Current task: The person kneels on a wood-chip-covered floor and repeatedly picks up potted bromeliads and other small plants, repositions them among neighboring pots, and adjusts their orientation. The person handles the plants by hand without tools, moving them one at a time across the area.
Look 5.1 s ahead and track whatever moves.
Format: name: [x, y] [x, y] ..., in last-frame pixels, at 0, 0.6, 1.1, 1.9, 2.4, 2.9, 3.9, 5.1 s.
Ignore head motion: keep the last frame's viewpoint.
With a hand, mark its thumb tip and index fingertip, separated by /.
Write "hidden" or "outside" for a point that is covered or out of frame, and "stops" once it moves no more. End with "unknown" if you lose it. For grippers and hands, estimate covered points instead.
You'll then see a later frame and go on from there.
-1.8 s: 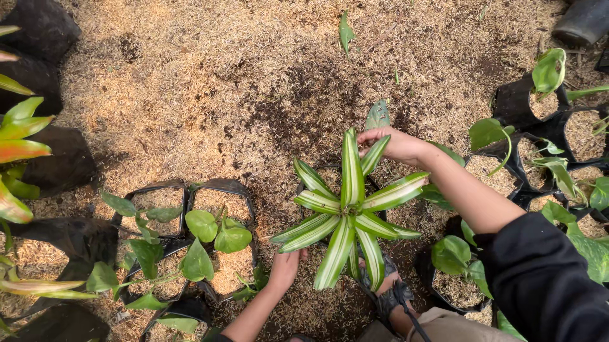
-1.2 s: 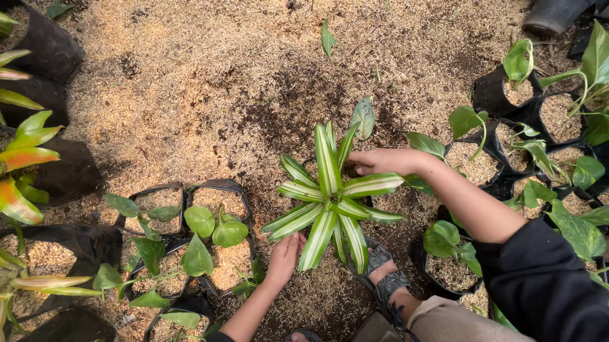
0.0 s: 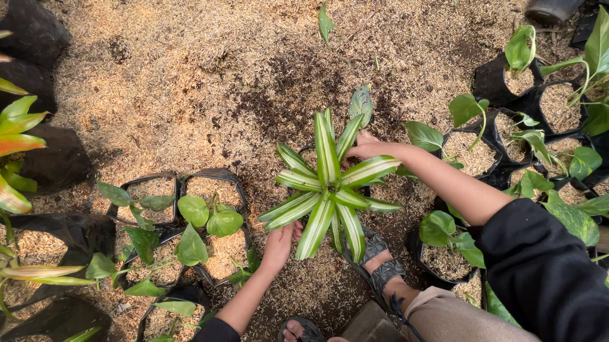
green striped bromeliad in round black pot: [329, 191] [331, 186] [322, 185] [315, 191] [314, 193] [311, 195] [250, 298] outside
left hand: [291, 220]/[301, 229] [306, 213]/[307, 225] [283, 205]/[284, 215] [284, 222]/[288, 216] [283, 221]/[282, 218] [282, 218]/[271, 206] [233, 285]/[241, 271] outside
right hand: [354, 173]/[342, 164] [347, 161]/[345, 136] [350, 163]/[344, 157] [340, 189]/[340, 147] [343, 169]/[341, 164] [338, 182]/[340, 159] [285, 245]/[276, 251] outside

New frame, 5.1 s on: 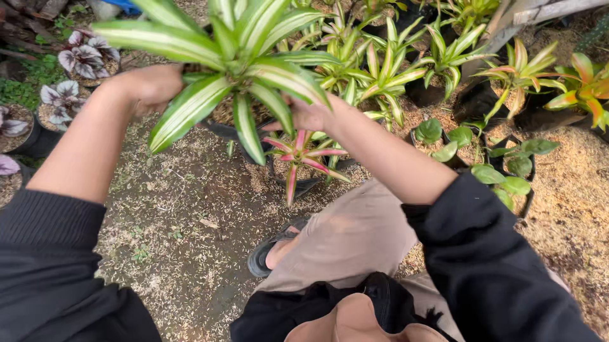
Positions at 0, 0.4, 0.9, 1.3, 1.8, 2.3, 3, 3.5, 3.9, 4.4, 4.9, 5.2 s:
green striped bromeliad in round black pot: [238, 78] [178, 189] [232, 186] [221, 179] [213, 177] [218, 177] [203, 151] [199, 23] [251, 20] [238, 29] [244, 24] [244, 24]
left hand: [192, 87]/[201, 99] [157, 209]/[168, 210] [225, 203]/[229, 199] [209, 202]/[211, 197] [204, 208]/[215, 209] [214, 208]/[226, 213] [208, 194]/[206, 188] [202, 69]/[200, 64] [238, 57]/[245, 58] [235, 74]/[236, 79] [178, 140]/[185, 140] [216, 154]/[219, 158]
right hand: [274, 76]/[256, 79] [209, 194]/[218, 176] [265, 194]/[262, 186] [249, 186]/[252, 175] [262, 190]/[260, 193] [260, 204]/[260, 203] [327, 107]/[314, 97] [407, 102]/[401, 91] [417, 122]/[412, 113] [427, 117]/[424, 111] [422, 111]/[421, 104] [418, 113]/[418, 107]

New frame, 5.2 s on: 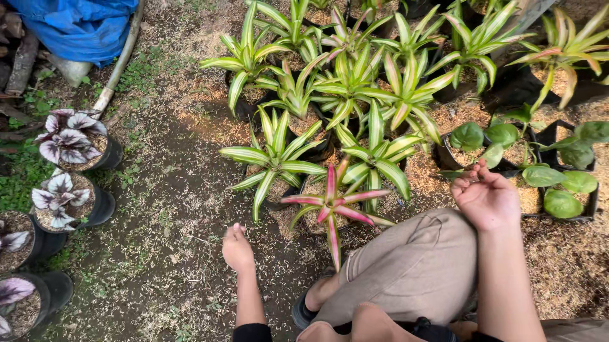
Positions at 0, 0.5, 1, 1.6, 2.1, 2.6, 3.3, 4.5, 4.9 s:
green striped bromeliad with long narrow leaves: [275, 165] [275, 165] [275, 165] [175, 190] [470, 131] outside outside [606, 312] [606, 315]
black plastic grow bag with soil: [277, 185] [277, 185] [268, 184] [195, 197] [410, 135] outside [539, 311] [558, 312] [554, 311]
left hand: [237, 226]/[241, 228] [189, 182]/[198, 168] [264, 190]/[270, 190] [205, 223]/[190, 206] [398, 193]/[401, 164] outside [528, 295]/[512, 290] [536, 307]/[553, 296] [533, 311]/[546, 288]
right hand: [485, 170]/[484, 161] [496, 198]/[497, 187] [497, 189]/[499, 181] [497, 188]/[499, 180] outside outside outside [546, 292]/[583, 328] [568, 300]/[598, 333]

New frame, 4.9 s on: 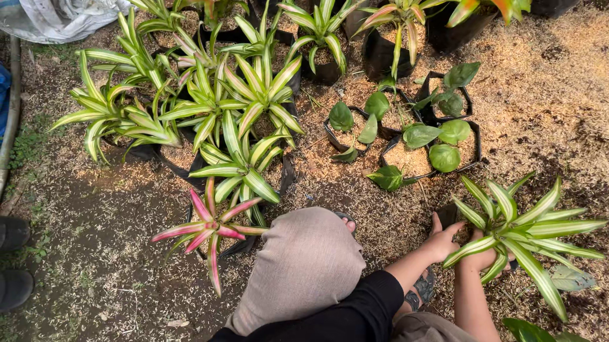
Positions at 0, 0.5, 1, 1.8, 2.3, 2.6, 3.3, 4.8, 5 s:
green striped bromeliad with long narrow leaves: [499, 233] [503, 240] [581, 246] outside outside outside outside outside outside
black plastic grow bag with soil: [473, 240] [467, 239] [480, 237] [499, 253] stops
left hand: [459, 247]/[464, 220] [449, 247]/[458, 214] [449, 245]/[458, 208] outside [529, 261]/[548, 234] [524, 257]/[539, 230] outside [608, 265]/[596, 262] outside
right hand: [481, 224]/[516, 243] [480, 238]/[494, 243] [539, 234]/[553, 235] outside outside outside outside/[605, 273] outside [561, 303]/[581, 297]

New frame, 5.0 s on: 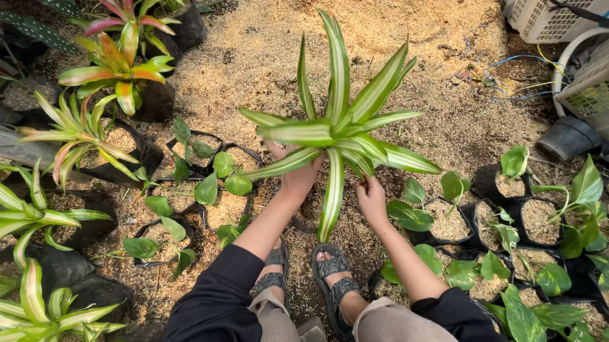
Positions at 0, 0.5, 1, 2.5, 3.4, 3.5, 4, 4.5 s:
green striped bromeliad with long narrow leaves: [333, 135] [293, 128] [324, 148] [269, 116] [268, 149] [267, 148] [278, 157] [274, 155]
left hand: [329, 148]/[327, 136] [302, 151]/[302, 156] [332, 165]/[331, 170] [282, 141]/[284, 145] [280, 164]/[281, 160] [280, 164]/[281, 160] [293, 173]/[291, 168] [291, 168]/[288, 163]
right hand: [358, 185]/[360, 170] [322, 195]/[313, 188] [345, 160]/[333, 143] [301, 204]/[311, 183] [297, 219]/[306, 186] [299, 219]/[308, 190] [305, 218]/[309, 196] [321, 198]/[318, 184]

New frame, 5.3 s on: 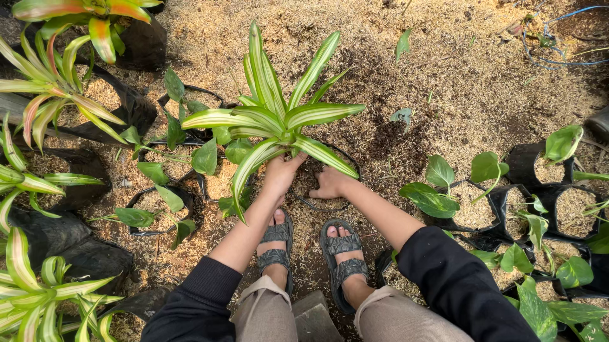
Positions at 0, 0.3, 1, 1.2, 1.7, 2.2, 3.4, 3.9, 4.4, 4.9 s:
green striped bromeliad with long narrow leaves: [285, 131] [289, 132] [291, 138] [291, 140] [302, 151] [320, 172] [314, 168] stops
left hand: [305, 151]/[301, 142] [307, 153]/[307, 142] [308, 157]/[305, 151] [308, 160]/[303, 154] [316, 166]/[304, 161] [323, 177]/[318, 172] [315, 188]/[301, 163] [313, 187]/[306, 166] [308, 177]/[302, 166] [309, 179]/[304, 165]
right hand: [311, 195]/[322, 179] [316, 196]/[329, 185] [324, 187]/[328, 177] [313, 194]/[328, 189] [327, 195]/[333, 179] [367, 165]/[371, 140] [366, 156]/[366, 143] [353, 177]/[354, 167] [350, 186]/[346, 177] [365, 166]/[362, 151]

